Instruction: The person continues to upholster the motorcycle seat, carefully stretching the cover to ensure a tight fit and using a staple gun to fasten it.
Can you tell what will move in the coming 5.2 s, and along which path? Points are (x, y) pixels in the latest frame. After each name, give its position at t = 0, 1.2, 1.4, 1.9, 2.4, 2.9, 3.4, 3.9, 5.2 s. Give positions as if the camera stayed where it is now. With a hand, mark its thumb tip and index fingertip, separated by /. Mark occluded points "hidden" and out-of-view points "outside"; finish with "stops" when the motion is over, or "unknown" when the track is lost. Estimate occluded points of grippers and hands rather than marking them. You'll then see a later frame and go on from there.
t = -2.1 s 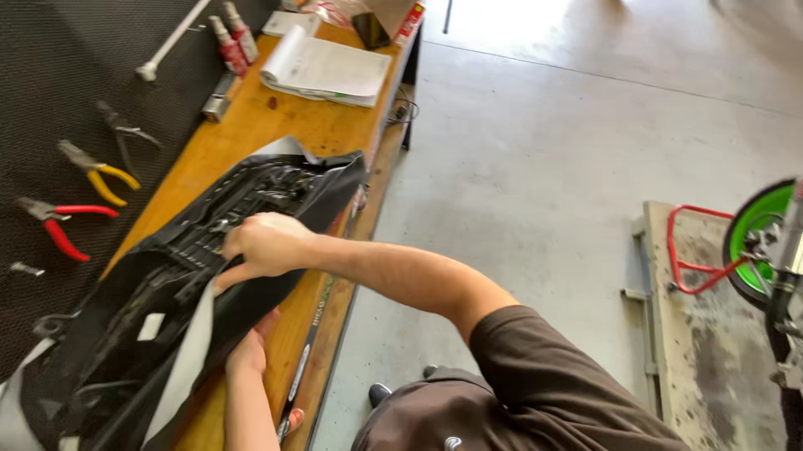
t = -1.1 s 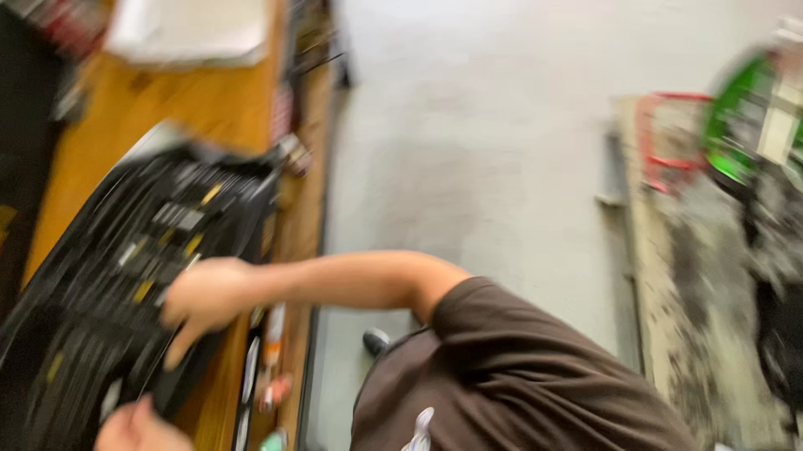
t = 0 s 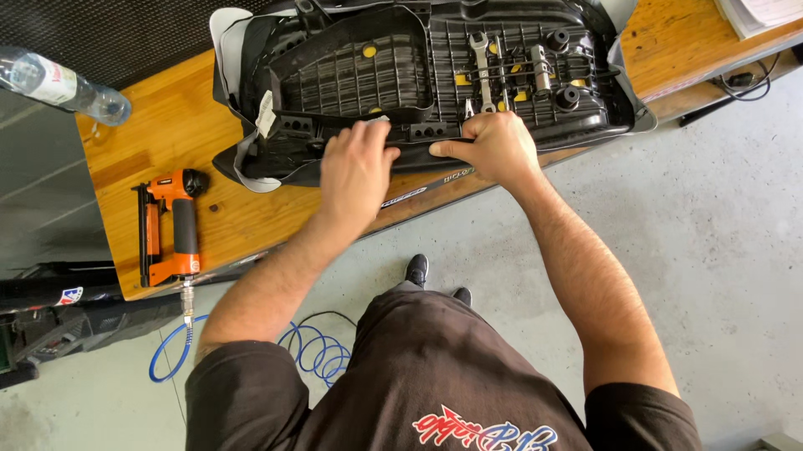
black Honda motorcycle seat with cover: (427, 90) (420, 115) (414, 113) (360, 135) (386, 123) (444, 120) (458, 125) (392, 126) (367, 122)
orange pneumatic staple gun: (169, 225) (169, 225) (169, 225) (169, 225) (188, 226) (438, 336) (490, 399) (508, 309) (505, 222)
left hand: (396, 157)/(390, 139) (441, 177)/(434, 166) (452, 177)/(443, 164) (435, 202)/(434, 205) (445, 190)/(441, 186) (433, 182)/(426, 185) (406, 183)/(403, 180) (444, 209)/(442, 202) (442, 203)/(440, 197)
right hand: (436, 157)/(479, 164) (530, 148)/(511, 165) (402, 230)/(394, 235) (144, 244)/(199, 217) (254, 251)/(261, 215) (436, 360)/(442, 322) (474, 415)/(477, 393) (486, 293)/(497, 317) (479, 194)/(486, 214)

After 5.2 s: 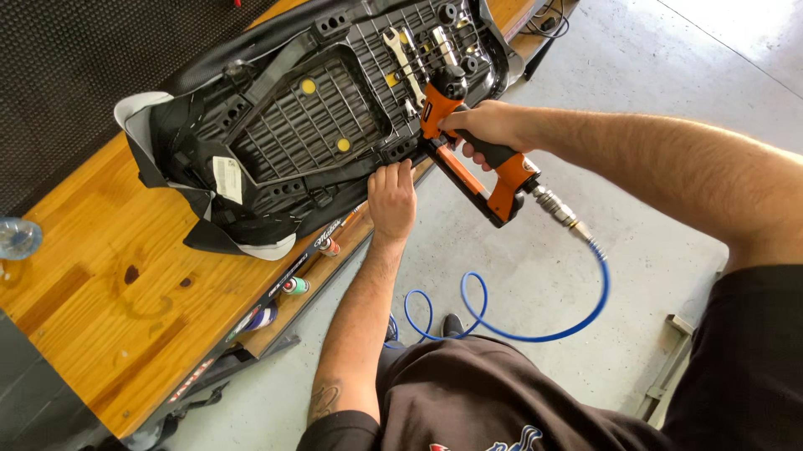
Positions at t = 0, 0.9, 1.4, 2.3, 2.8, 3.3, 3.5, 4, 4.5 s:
black Honda motorcycle seat with cover: (326, 119) (326, 123) (328, 125) (327, 127) (332, 101) (330, 89) stops
orange pneumatic staple gun: (474, 150) (464, 134) (463, 134) (465, 131) (564, 193) (564, 299) (525, 284) (324, 317) (107, 364)
left hand: (413, 171)/(408, 169) (411, 174)/(410, 168) (414, 178)/(415, 170) (414, 171)/(417, 164) (408, 157)/(409, 147) (417, 160)/(407, 149) (442, 207)/(399, 178) (291, 345)/(320, 345) (64, 396)/(126, 398)
right hand: (445, 135)/(457, 152) (426, 126)/(445, 138) (423, 131)/(441, 143) (424, 130)/(443, 143) (545, 183)/(559, 214) (560, 306)/(557, 302) (527, 303)/(524, 295) (337, 343)/(341, 323) (348, 282)/(343, 273)

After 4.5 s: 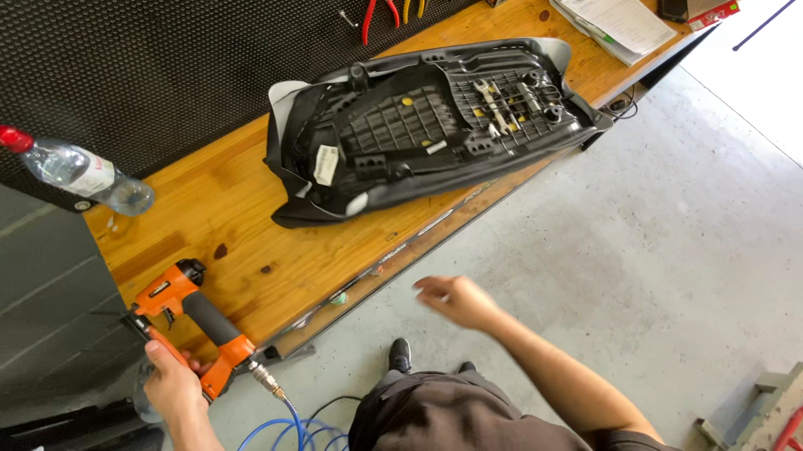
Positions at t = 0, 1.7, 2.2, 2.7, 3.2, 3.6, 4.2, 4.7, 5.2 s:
black Honda motorcycle seat with cover: (433, 125) (415, 123) (563, 77) (457, 186) (444, 236) (445, 235) (431, 243) (442, 244) (436, 235)
orange pneumatic staple gun: (188, 328) hidden (210, 317) stops
left hand: (150, 348)/(193, 364) (444, 165)/(426, 143) (435, 147)/(427, 123) (407, 270)/(416, 268) (436, 325)/(435, 320) (464, 282)/(413, 297) (443, 300)/(409, 310) (442, 270)/(396, 287) (416, 278)/(394, 280)
right hand: (420, 304)/(415, 295) (494, 180)/(500, 157) (674, 143)/(651, 129) (553, 223)/(515, 225) (531, 256)/(518, 239) (510, 239)/(507, 229) (504, 252)/(501, 238) (492, 238)/(503, 198) (501, 208)/(497, 192)

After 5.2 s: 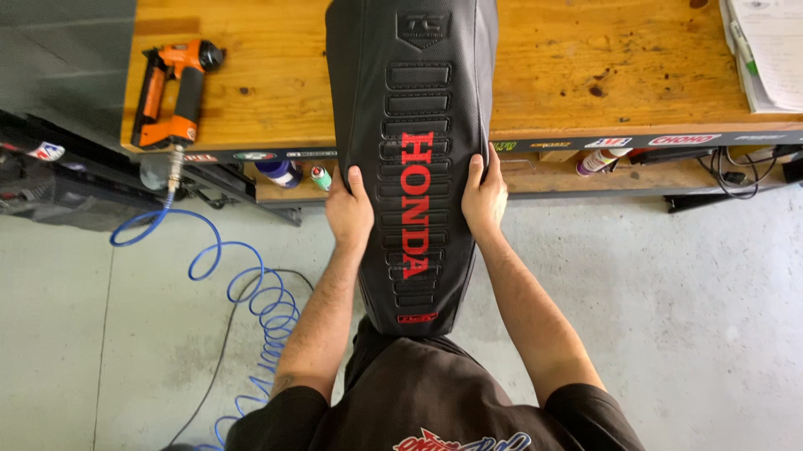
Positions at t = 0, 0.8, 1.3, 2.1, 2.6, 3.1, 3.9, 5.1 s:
black Honda motorcycle seat with cover: (412, 157) (415, 147) (417, 150) (419, 149) (420, 152) (421, 152) (423, 165) (434, 141)
left hand: (354, 172)/(341, 167) (354, 124)/(340, 121) (379, 122)/(343, 112) (362, 113)/(351, 120) (363, 112)/(349, 121) (367, 115)/(345, 110) (361, 110)/(336, 90) (360, 63)/(349, 73)
right hand: (479, 161)/(492, 148) (481, 120)/(492, 106) (467, 110)/(498, 85) (483, 101)/(498, 84) (477, 102)/(496, 83) (478, 108)/(503, 84) (465, 87)/(495, 30) (364, 46)/(366, 14)

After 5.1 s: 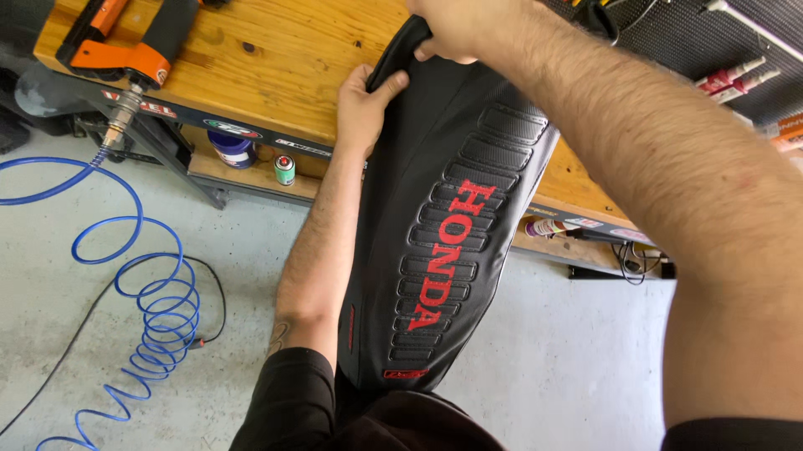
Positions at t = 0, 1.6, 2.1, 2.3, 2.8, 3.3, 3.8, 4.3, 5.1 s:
black Honda motorcycle seat with cover: (458, 188) (463, 183) (451, 204) (458, 202) (464, 202) (470, 202) (469, 206) (473, 213) (469, 199)
left hand: (408, 80)/(389, 85) (396, 73)/(389, 89) (412, 88)/(417, 101) (423, 102)/(429, 114) (405, 94)/(419, 90) (416, 79)/(428, 73) (421, 74)/(420, 107) (431, 60)/(419, 106) (424, 66)/(410, 100)

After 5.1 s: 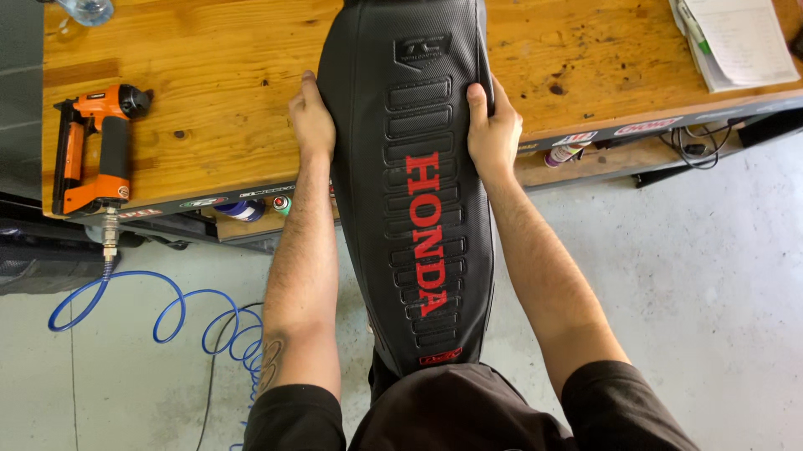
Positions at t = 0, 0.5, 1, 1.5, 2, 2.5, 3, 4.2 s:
left hand: (305, 70)/(310, 106) (307, 72)/(316, 109) (311, 67)/(312, 105) (313, 64)/(320, 100) (314, 62)/(322, 96) (312, 55)/(327, 88) (311, 55)/(329, 84) (308, 58)/(332, 81)
right hand: (477, 91)/(484, 79) (489, 120)/(487, 122) (489, 108)/(494, 124) (488, 102)/(486, 89) (497, 87)/(493, 117) (491, 56)/(482, 91) (487, 58)/(461, 90) (485, 61)/(468, 100)

